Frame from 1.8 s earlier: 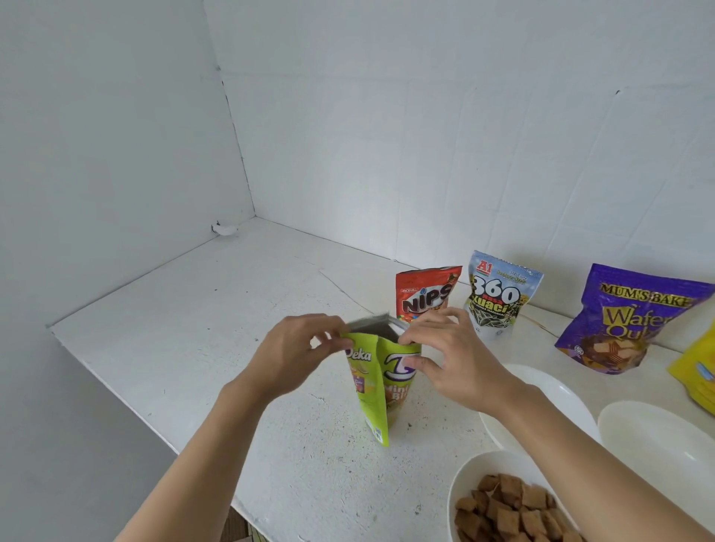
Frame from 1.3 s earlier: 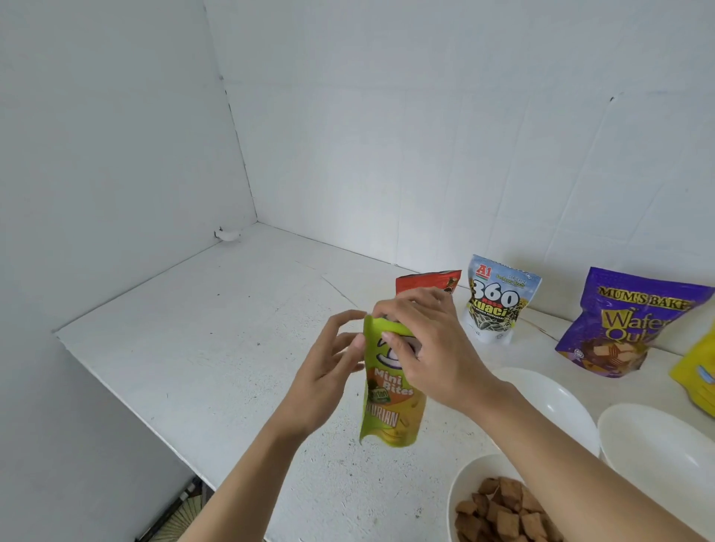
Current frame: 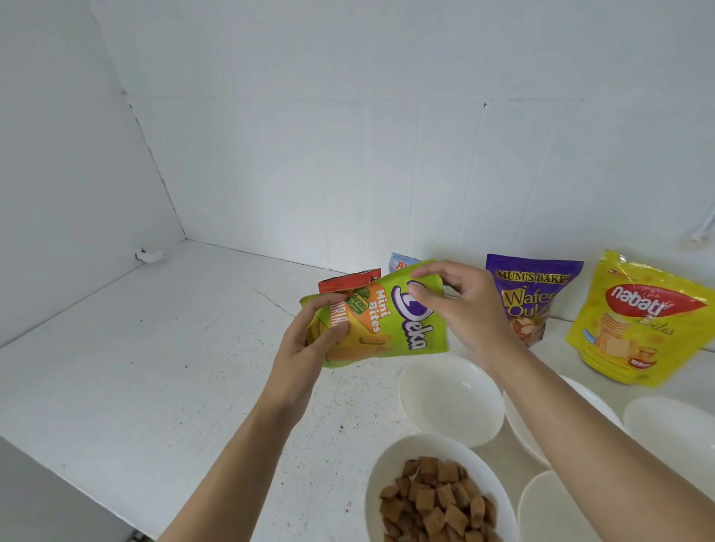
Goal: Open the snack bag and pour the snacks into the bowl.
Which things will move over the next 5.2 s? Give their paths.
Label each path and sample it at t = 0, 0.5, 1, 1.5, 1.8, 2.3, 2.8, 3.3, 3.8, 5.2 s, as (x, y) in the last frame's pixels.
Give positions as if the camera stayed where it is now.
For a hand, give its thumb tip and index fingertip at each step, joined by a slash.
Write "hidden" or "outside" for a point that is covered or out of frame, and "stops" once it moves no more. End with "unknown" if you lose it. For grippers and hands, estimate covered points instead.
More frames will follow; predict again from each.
green Deka snack bag: (378, 316) (397, 326) (413, 337) (408, 346) (409, 307) (415, 326) (411, 317) (417, 310) (416, 326) (434, 319)
left hand: (345, 323)/(346, 300) (361, 308)/(364, 293) (380, 316)/(387, 302) (375, 320)/(379, 307) (376, 272)/(377, 260) (382, 290)/(395, 282) (374, 279)/(385, 270) (384, 264)/(399, 255) (390, 279)/(406, 271) (420, 276)/(431, 257)
right hand: (411, 286)/(413, 276) (436, 310)/(440, 293) (447, 336)/(456, 320) (443, 336)/(452, 320) (450, 302)/(462, 286) (455, 330)/(462, 312) (451, 322)/(462, 303) (456, 319)/(469, 299) (448, 339)/(463, 321) (461, 342)/(476, 323)

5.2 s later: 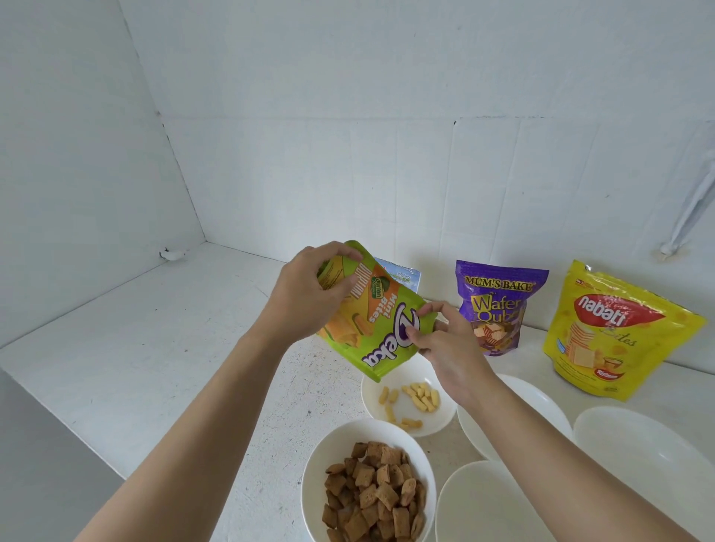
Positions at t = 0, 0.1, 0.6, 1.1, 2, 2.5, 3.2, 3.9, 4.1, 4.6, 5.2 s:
green Deka snack bag: (373, 311) (370, 297) (380, 307) (380, 306) (381, 331) (375, 318) (396, 259) (406, 298) (400, 285) (363, 331) (108, 439)
left hand: (355, 271)/(364, 254) (353, 255)/(359, 240) (362, 271)/(372, 250) (364, 277)/(372, 247) (354, 317)/(359, 301) (355, 295)/(371, 277) (365, 230)/(369, 226) (394, 291)/(391, 280) (397, 272)/(388, 257) (352, 307)/(355, 290) (209, 355)/(227, 358)
right hand: (405, 336)/(418, 318) (406, 323)/(421, 307) (410, 331)/(423, 316) (409, 332)/(425, 317) (410, 328)/(427, 321) (408, 307)/(423, 297) (440, 247)/(446, 240) (435, 282)/(438, 285) (410, 275)/(416, 268) (376, 314)/(377, 320) (243, 368)/(239, 371)

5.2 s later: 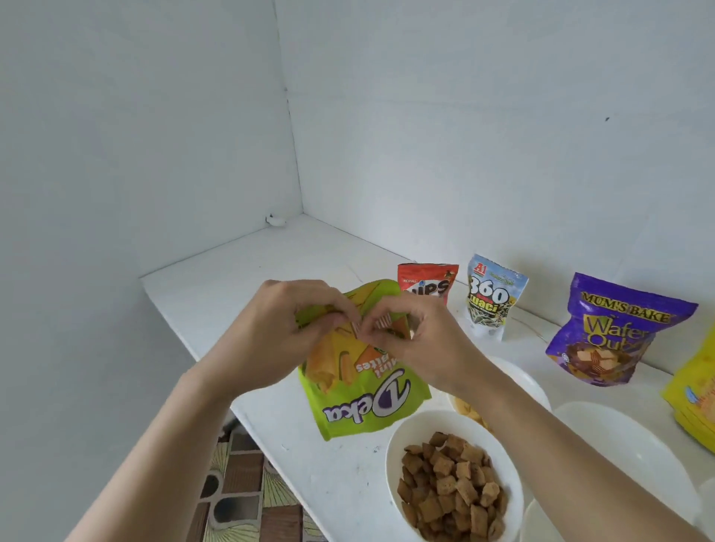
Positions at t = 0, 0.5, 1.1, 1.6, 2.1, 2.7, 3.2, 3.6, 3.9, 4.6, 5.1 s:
green Deka snack bag: (360, 363) outside outside outside outside outside outside outside hidden hidden hidden
left hand: (341, 315)/(359, 321) (127, 366)/(137, 369) outside outside outside outside outside outside (20, 482)/(16, 473) (357, 339)/(366, 335) (397, 288)/(405, 283)
right hand: (363, 334)/(361, 335) (244, 412)/(243, 397) (77, 533)/(100, 442) outside/(70, 500) outside outside outside (147, 527)/(145, 518) (105, 458)/(103, 452) (454, 344)/(448, 343) (458, 288)/(455, 287)

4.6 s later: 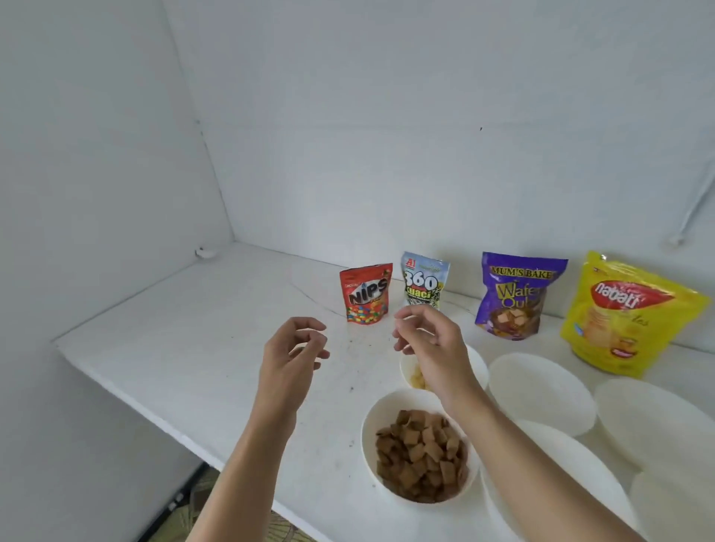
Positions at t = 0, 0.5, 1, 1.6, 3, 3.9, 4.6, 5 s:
red Nips candy bag: (366, 294) (366, 294) (370, 297) (356, 330) (328, 368) (329, 368) (327, 375) (326, 376)
left hand: (319, 339)/(326, 334) (344, 291)/(350, 285) (348, 277)/(356, 273) (327, 296)/(335, 288) (291, 334)/(303, 324) (294, 331)/(304, 328) (298, 332)/(308, 332) (299, 331)/(309, 334)
right hand: (401, 324)/(396, 325) (396, 281)/(394, 280) (385, 274)/(381, 273) (378, 298)/(375, 291) (318, 334)/(310, 329) (322, 333)/(316, 329) (318, 336)/(314, 337) (313, 343)/(311, 340)

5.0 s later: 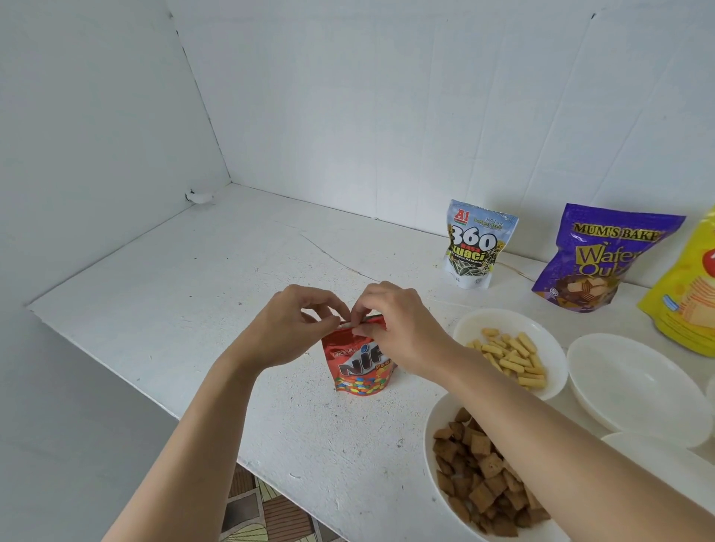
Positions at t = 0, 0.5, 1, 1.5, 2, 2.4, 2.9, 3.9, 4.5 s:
left hand: (333, 313)/(348, 318) (337, 330)/(353, 333) (342, 330)/(354, 340) (353, 328)/(367, 331) (356, 325)/(378, 326) (367, 318)/(376, 316) (355, 314)/(373, 315) (328, 314)/(354, 300) (335, 318)/(363, 295)
right hand: (352, 327)/(350, 325) (353, 333)/(353, 329) (359, 342)/(362, 340) (361, 331)/(365, 327) (370, 321)/(377, 312) (369, 319)/(374, 310) (383, 329)/(387, 328) (372, 339)/(373, 333) (366, 352)/(368, 345)

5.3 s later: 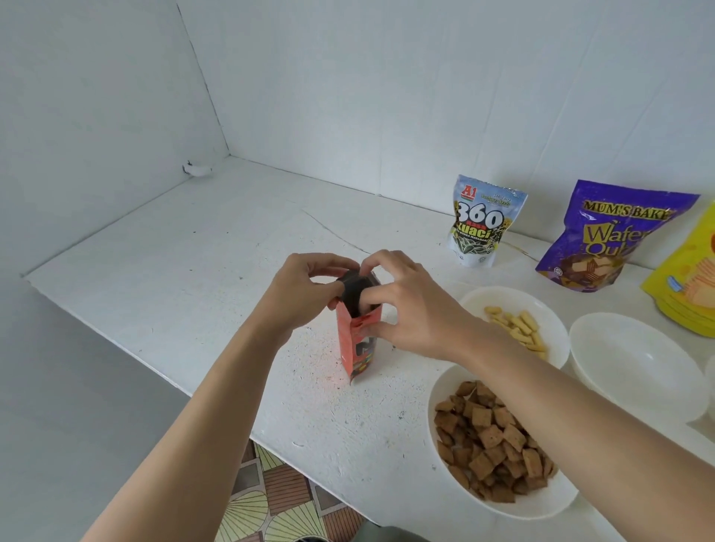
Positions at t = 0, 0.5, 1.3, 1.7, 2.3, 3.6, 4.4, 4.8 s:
red Nips candy bag: (357, 329) (368, 306) (477, 266) (523, 294) (620, 285) (628, 315) (642, 302) (664, 269)
left hand: (335, 288)/(359, 268) (359, 265)/(381, 255) (443, 276)/(448, 261) (486, 292)/(491, 277) (556, 269)/(563, 259) (596, 287)/(604, 277) (622, 267)/(628, 252) (645, 230)/(660, 213)
right hand: (360, 330)/(365, 320) (367, 265)/(381, 259) (510, 210)/(525, 214) (553, 230)/(566, 223) (692, 222)/(687, 211) (675, 299)/(692, 291) (682, 292)/(692, 286) (713, 264)/outside

